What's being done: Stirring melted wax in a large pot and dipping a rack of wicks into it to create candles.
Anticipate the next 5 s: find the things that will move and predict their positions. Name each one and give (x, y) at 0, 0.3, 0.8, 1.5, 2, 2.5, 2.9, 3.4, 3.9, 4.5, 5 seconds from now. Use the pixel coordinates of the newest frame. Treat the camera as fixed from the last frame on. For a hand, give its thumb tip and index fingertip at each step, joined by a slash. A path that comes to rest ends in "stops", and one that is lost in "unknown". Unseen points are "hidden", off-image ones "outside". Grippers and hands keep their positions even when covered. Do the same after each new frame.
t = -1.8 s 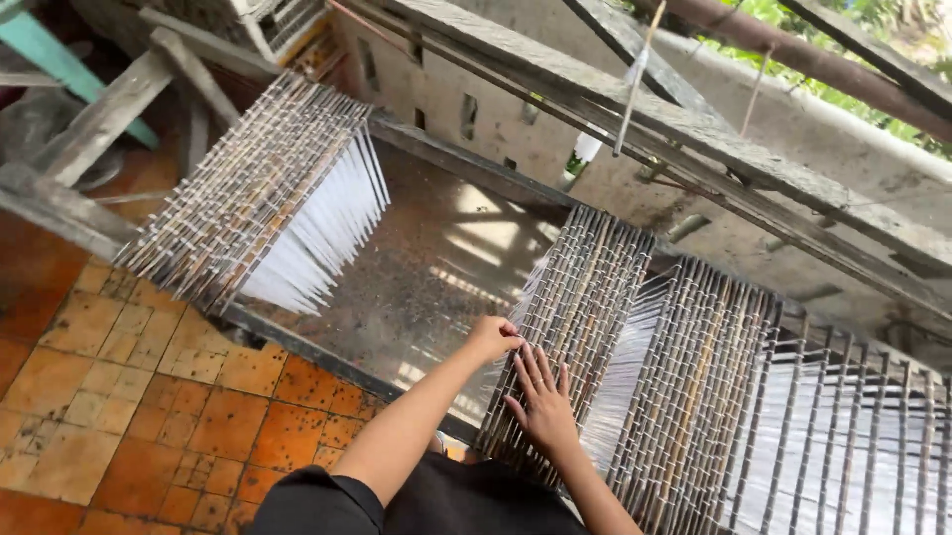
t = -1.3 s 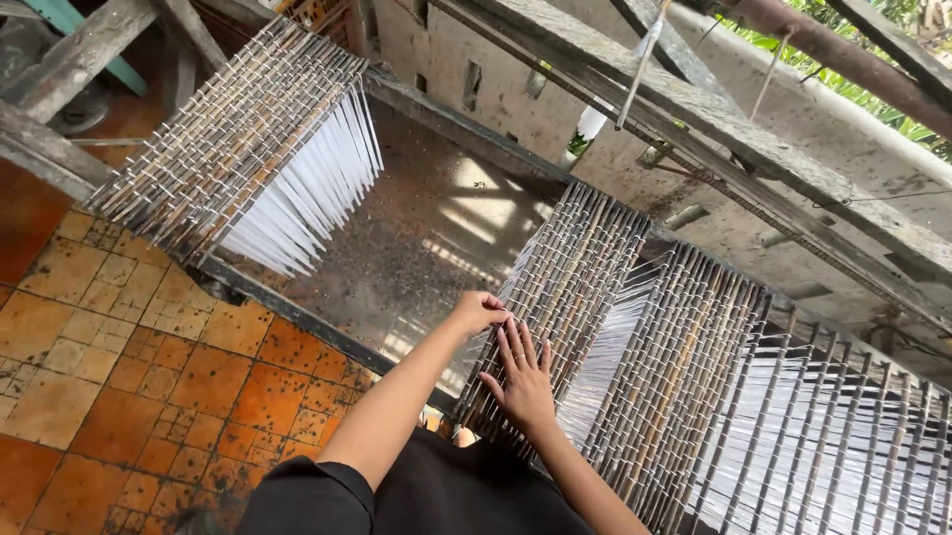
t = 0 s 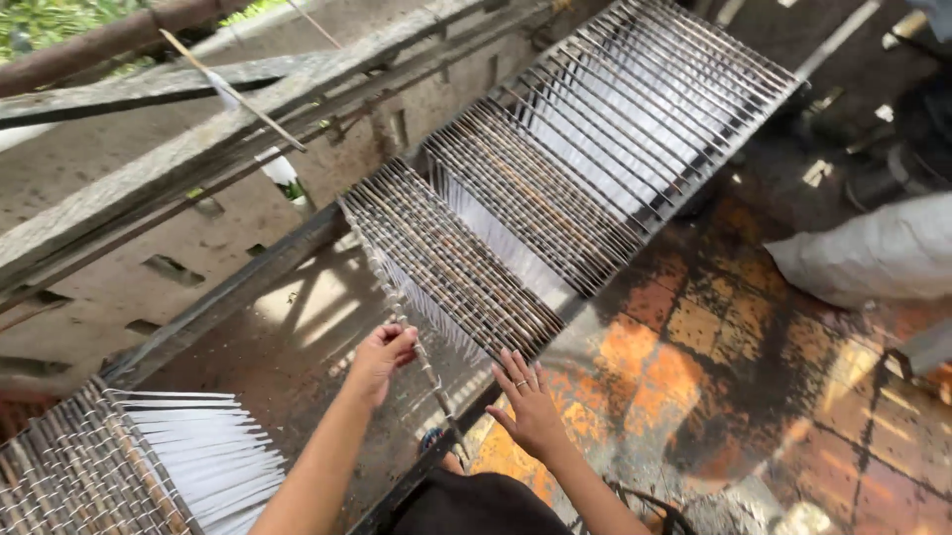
wooden rod with hanging white wicks: (402, 324) (417, 360) outside outside hidden hidden hidden hidden outside outside hidden
left hand: (416, 333)/(408, 334) (421, 369)/(414, 369) outside outside unknown
right hand: (487, 408)/(491, 364) (561, 486)/(573, 451) outside outside unknown

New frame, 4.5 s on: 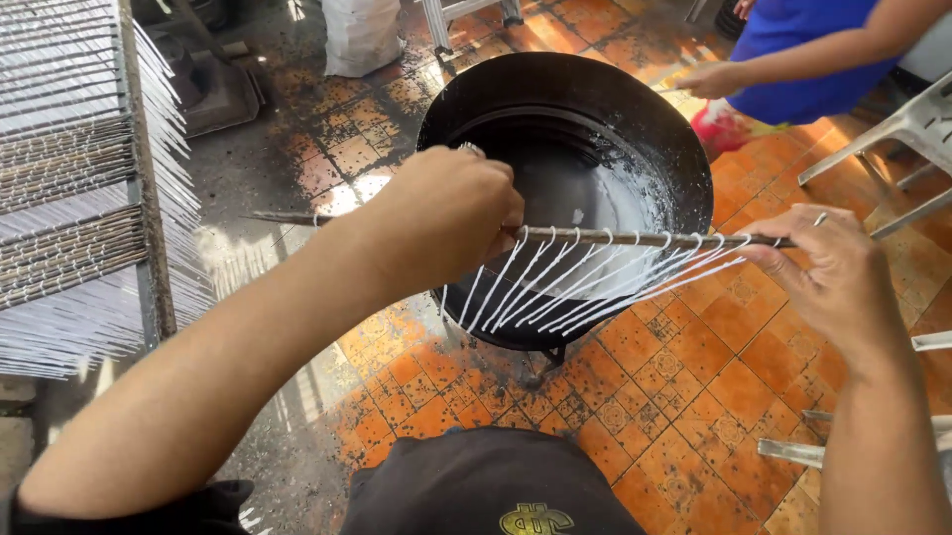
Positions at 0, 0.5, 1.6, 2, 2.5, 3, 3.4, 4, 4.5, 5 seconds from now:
wooden rod with hanging white wicks: (524, 233) (656, 48) (549, 129) (551, 233) (550, 249) (546, 249) (547, 249) (533, 149) (595, 56) (642, 86)
left hand: (504, 225)/(492, 246) (653, 64)/(627, 61) (541, 139)/(536, 139) (538, 243)/(540, 243) (530, 265)/(538, 259) (526, 266)/(536, 259) (528, 266)/(536, 261) (519, 158)/(520, 159) (578, 70)/(570, 66) (629, 96)/(625, 88)

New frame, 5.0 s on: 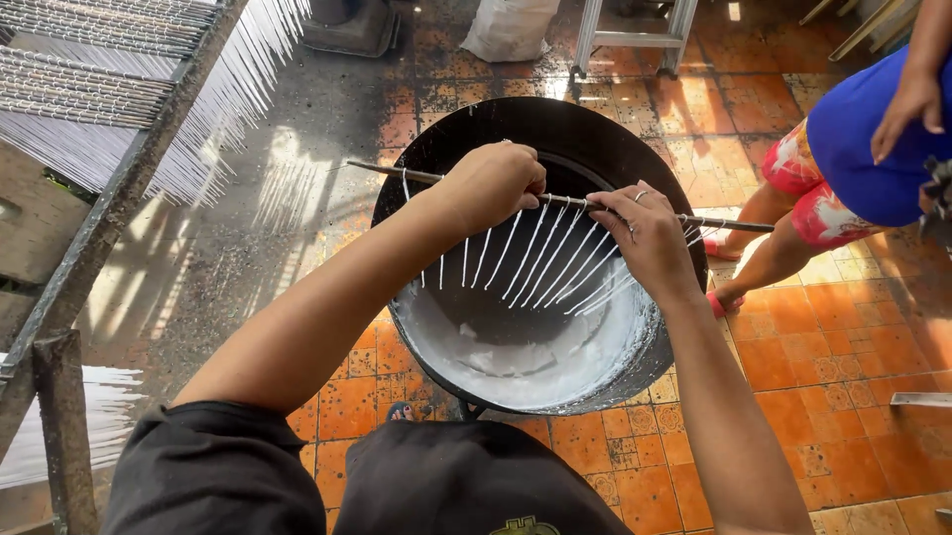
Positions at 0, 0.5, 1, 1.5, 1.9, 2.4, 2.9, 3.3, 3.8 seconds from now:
wooden rod with hanging white wicks: (556, 199) (558, 207) (577, 225) (549, 178) (525, 211) (513, 282) (512, 290) (513, 302) (510, 275)
left hand: (535, 202)/(535, 191) (478, 202)/(476, 190) (555, 233)/(561, 221) (535, 183)/(534, 177) (513, 209)/(515, 210) (497, 285)/(501, 286) (492, 294)/(501, 294) (493, 307)/(503, 305) (500, 275)/(502, 279)
right hand: (591, 212)/(590, 201) (593, 220)/(594, 206) (603, 235)/(602, 221) (629, 249)/(633, 228) (607, 331)/(607, 318) (577, 348)/(579, 333) stops

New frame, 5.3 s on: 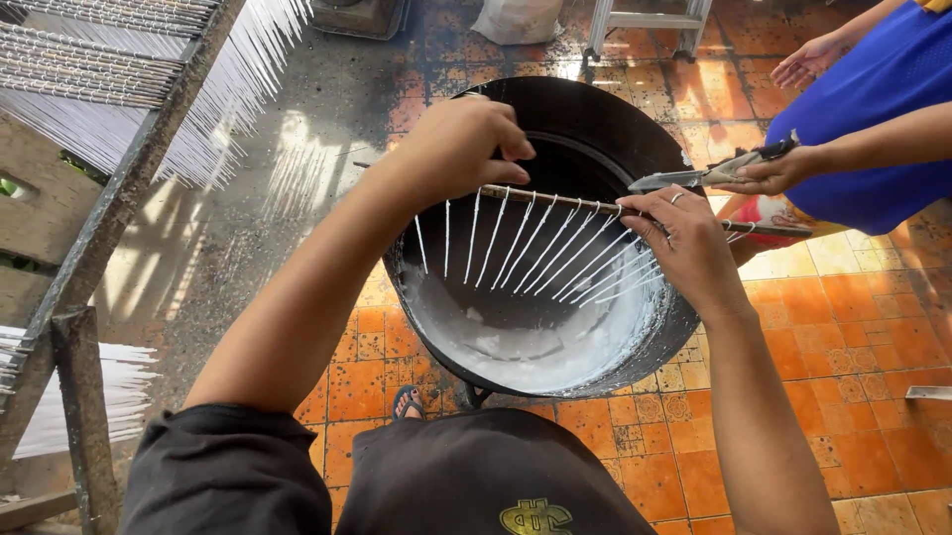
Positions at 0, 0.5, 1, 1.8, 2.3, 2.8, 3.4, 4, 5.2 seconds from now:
wooden rod with hanging white wicks: (577, 202) (569, 205) (570, 202) (561, 212) (579, 196) (593, 164) (598, 138) (599, 135) (570, 139)
left hand: (522, 182)/(525, 160) (548, 211)/(546, 200) (544, 212)/(541, 200) (541, 220)/(534, 212) (562, 205)/(551, 198) (575, 171)/(563, 165) (586, 146)/(575, 136) (576, 144)/(569, 136) (549, 149)/(542, 142)
right hand: (623, 216)/(619, 201) (613, 216)/(611, 201) (617, 215)/(617, 201) (685, 295)/(693, 269) (648, 299)/(663, 260) (635, 307)/(648, 267) (627, 311)/(636, 272) (596, 379)/(616, 405) (609, 366)/(591, 349)

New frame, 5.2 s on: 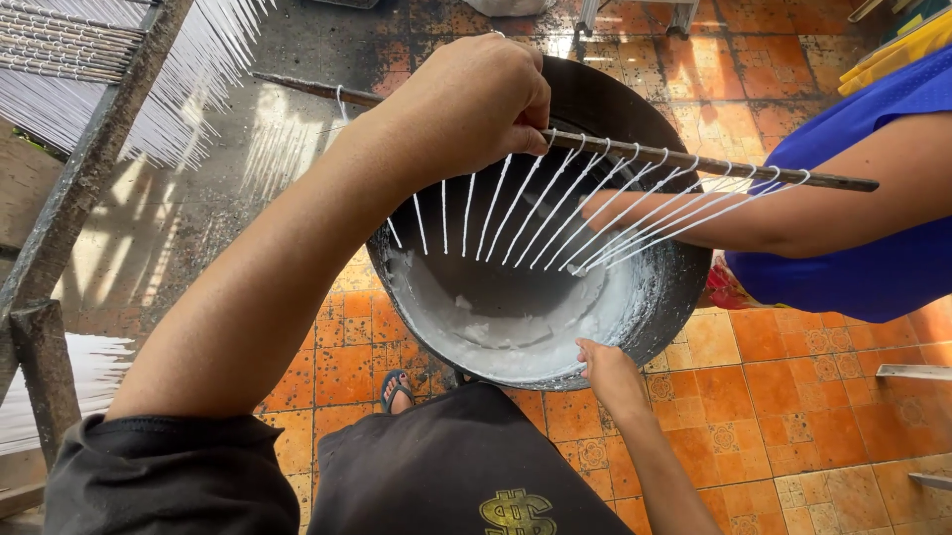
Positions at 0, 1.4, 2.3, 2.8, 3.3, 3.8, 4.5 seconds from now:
wooden rod with hanging white wicks: (562, 138) (557, 222) (558, 221) (564, 210) (584, 190) (572, 162) (521, 166)
left hand: (540, 148)/(532, 140) (540, 230)/(531, 223) (543, 228)/(537, 218) (546, 219)/(541, 212) (563, 199)/(552, 195) (556, 170)/(546, 160) (507, 176)/(502, 165)
right hand: (597, 361)/(579, 344) (699, 279)/(705, 245) (684, 311)/(687, 297) (612, 319)/(625, 280) (598, 330)/(598, 288) (595, 341)/(595, 333) (598, 318)/(596, 302)

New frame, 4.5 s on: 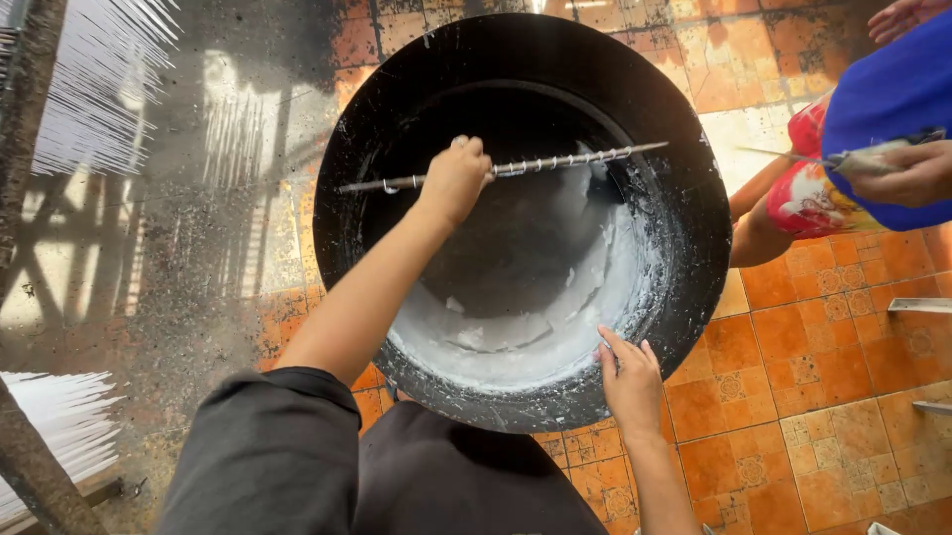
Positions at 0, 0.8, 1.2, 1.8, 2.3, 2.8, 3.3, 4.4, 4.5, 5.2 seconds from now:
wooden rod with hanging white wicks: (503, 168) (496, 259) (499, 265) (506, 210) (548, 177) (554, 259) (547, 291) (560, 281) (562, 283) (579, 280)
left hand: (487, 182)/(481, 170) (482, 267)/(475, 266) (487, 273)/(481, 272) (493, 221)/(489, 217) (523, 183)/(516, 183) (520, 258)/(513, 253) (451, 288)/(449, 275) (367, 260)/(373, 243) (367, 260)/(373, 239) (543, 270)/(547, 258)
right hand: (604, 348)/(600, 328) (578, 346)/(579, 329) (576, 345)/(580, 329) (577, 353)/(581, 340) (664, 310)/(662, 296) (594, 284)/(599, 253) (599, 303)/(594, 283) (628, 296)/(625, 279) (628, 297)/(625, 280) (606, 303)/(600, 284)

